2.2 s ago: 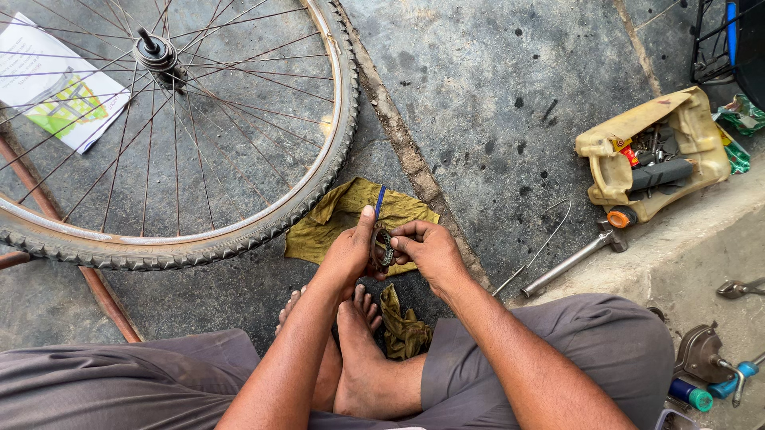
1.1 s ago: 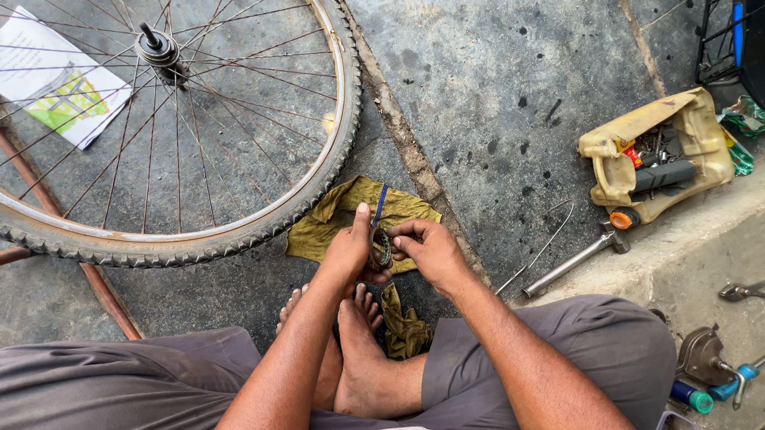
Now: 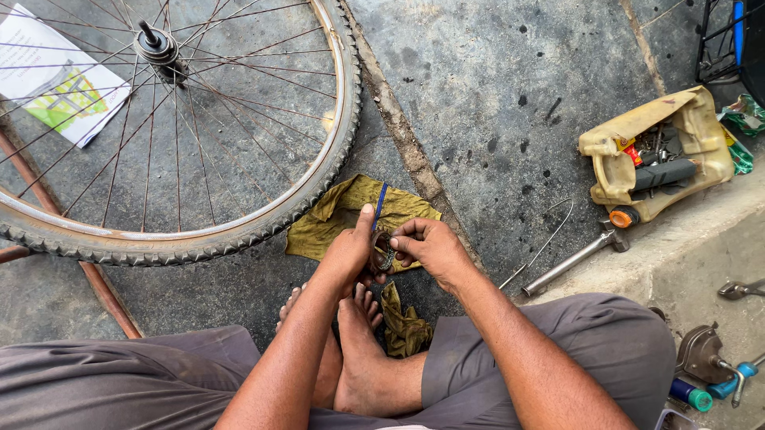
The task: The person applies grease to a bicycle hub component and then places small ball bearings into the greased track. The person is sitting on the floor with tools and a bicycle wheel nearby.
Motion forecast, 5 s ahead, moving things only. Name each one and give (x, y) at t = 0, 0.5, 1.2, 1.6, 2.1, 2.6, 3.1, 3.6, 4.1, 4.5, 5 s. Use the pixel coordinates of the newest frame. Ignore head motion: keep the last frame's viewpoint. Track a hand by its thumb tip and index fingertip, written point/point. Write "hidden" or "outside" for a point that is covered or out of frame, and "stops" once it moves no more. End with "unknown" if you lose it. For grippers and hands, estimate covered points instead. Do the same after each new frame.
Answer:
left hand: (366, 208)/(385, 251) (365, 207)/(380, 236) (370, 212)/(386, 254) (370, 214)/(386, 255) (369, 213)/(387, 254) (368, 212)/(385, 253) (367, 213)/(388, 250) (363, 209)/(387, 249) (365, 210)/(379, 252) (365, 213)/(380, 251) (361, 218)/(369, 242)
right hand: (395, 242)/(394, 241) (404, 245)/(392, 235) (395, 246)/(390, 239) (396, 247)/(390, 240) (394, 248)/(392, 242) (395, 246)/(392, 241) (395, 246)/(392, 240) (396, 242)/(390, 238) (396, 247)/(394, 242) (394, 247)/(393, 242) (421, 248)/(414, 237)

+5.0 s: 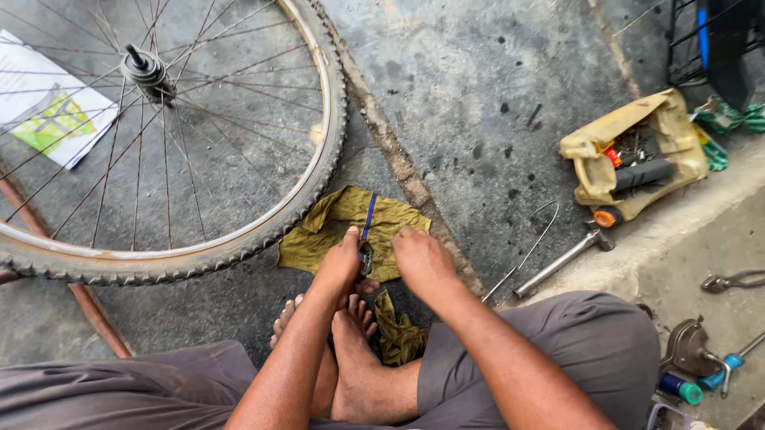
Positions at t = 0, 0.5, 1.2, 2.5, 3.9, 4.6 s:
left hand: (352, 228)/(361, 251) (361, 229)/(378, 254) (362, 226)/(382, 260) stops
right hand: (412, 255)/(406, 245) (393, 251)/(382, 243) (385, 249)/(382, 244) stops

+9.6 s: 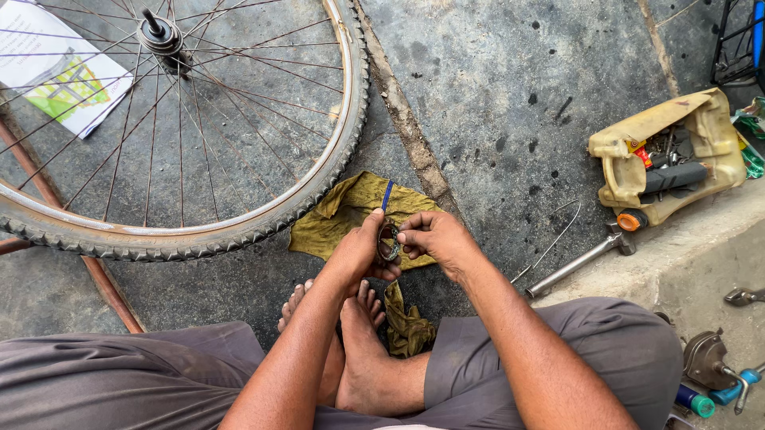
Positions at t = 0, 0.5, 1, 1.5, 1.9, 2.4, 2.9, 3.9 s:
left hand: (375, 212)/(395, 239) (369, 206)/(390, 238) (373, 212)/(393, 239) (373, 214)/(387, 247) (371, 215)/(383, 259) (373, 213)/(384, 258) (373, 213)/(383, 251) (372, 214)/(383, 249)

